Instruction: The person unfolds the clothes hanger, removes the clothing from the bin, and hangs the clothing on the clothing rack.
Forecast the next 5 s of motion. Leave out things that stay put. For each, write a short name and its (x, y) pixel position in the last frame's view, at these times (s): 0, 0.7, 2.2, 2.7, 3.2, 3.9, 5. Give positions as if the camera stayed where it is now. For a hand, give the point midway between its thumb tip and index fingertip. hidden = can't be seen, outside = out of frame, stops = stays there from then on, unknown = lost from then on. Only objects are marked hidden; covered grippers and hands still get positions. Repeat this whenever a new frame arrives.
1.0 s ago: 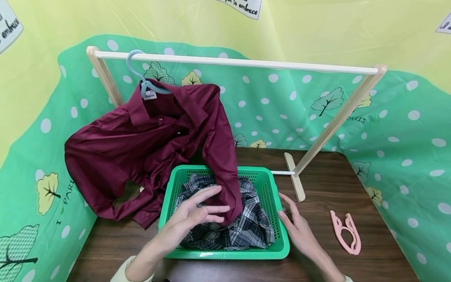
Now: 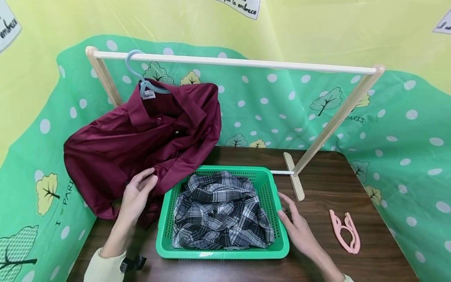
left hand: (160, 172) (194, 178) (170, 168) (166, 164) (161, 175) (176, 204) (176, 205)
right hand: (286, 202) (285, 202) (286, 202) (286, 202) (286, 203) (286, 203) (311, 203)

